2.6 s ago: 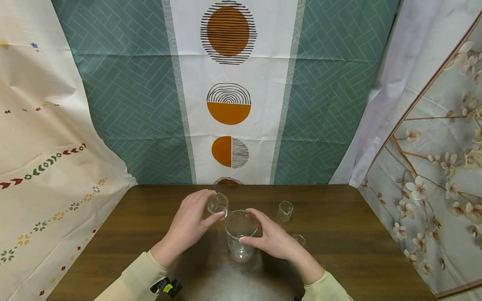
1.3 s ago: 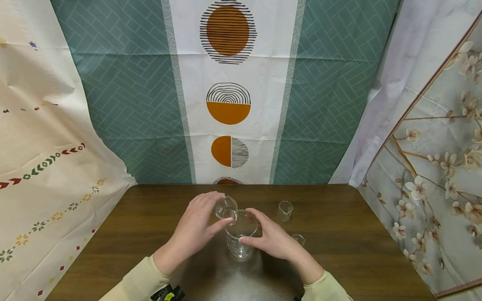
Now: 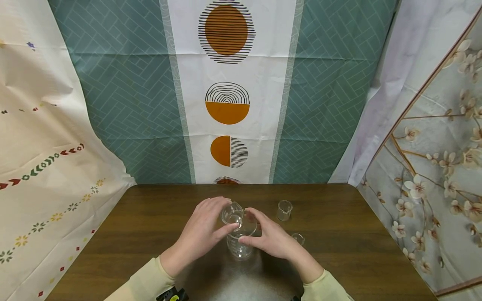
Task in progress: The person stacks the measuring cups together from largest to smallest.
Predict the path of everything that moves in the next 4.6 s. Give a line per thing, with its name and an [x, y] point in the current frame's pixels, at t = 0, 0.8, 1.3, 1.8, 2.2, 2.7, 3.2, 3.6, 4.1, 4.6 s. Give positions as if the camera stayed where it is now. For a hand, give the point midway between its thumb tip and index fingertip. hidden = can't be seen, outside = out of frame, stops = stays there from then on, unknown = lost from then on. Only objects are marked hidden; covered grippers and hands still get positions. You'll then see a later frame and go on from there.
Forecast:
medium clear glass beaker: [233, 217] [235, 221] [235, 222] [237, 223] [237, 224] [237, 225] [238, 225] stops
left hand: [233, 216] [236, 219] [235, 220] [236, 220] [236, 220] [237, 220] stops

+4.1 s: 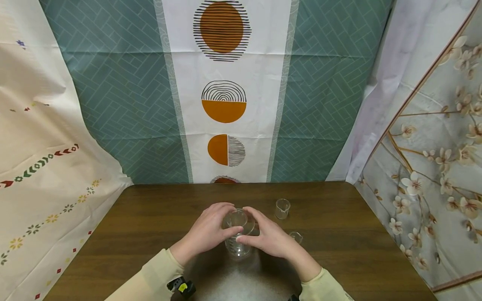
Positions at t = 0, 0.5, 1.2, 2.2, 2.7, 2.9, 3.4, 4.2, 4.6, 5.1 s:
medium clear glass beaker: [236, 226] [237, 227] [238, 230] [238, 233] [238, 235] [238, 236] [237, 237] [237, 240] stops
left hand: [236, 221] [237, 222] [238, 223] [238, 226] [239, 227] stops

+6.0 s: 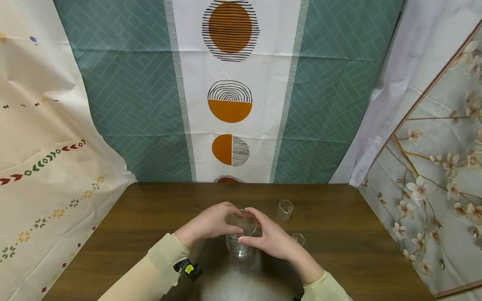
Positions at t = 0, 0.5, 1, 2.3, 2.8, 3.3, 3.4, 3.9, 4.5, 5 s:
left hand: [240, 227] [238, 225] [233, 221] [230, 221] [231, 221] [233, 223] [234, 223] [238, 223] stops

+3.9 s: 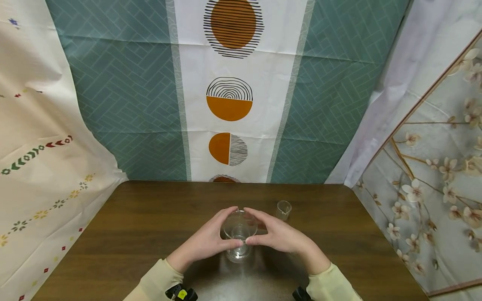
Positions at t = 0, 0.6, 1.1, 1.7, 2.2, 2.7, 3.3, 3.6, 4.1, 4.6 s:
right hand: [243, 224] [244, 224] [245, 224] [251, 218] [256, 211] [265, 203] [275, 198] [279, 201] [281, 206] [282, 205]

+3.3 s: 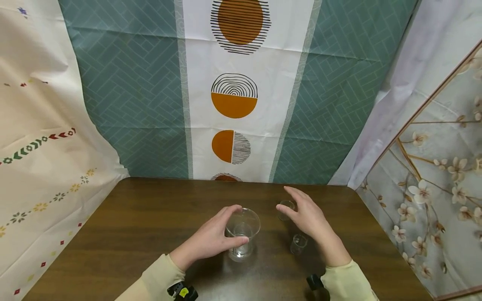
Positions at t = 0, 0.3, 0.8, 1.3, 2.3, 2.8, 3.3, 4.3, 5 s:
right hand: [279, 196] [282, 200] [284, 206] [285, 205] [281, 208] [283, 207] [283, 207] [283, 202] [279, 198]

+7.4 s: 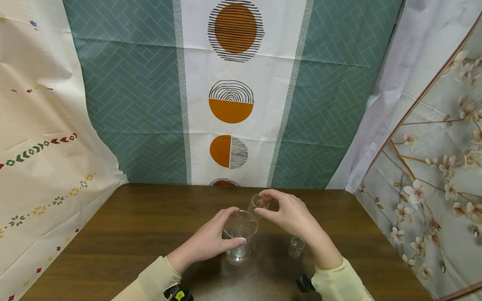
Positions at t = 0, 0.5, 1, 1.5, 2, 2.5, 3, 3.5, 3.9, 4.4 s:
small clear glass beaker: [258, 207] [255, 208] [251, 212] [248, 216] [245, 221] [245, 224] [243, 226] stops
right hand: [255, 205] [252, 205] [249, 208] [244, 213] [242, 218] [240, 222] [240, 224] stops

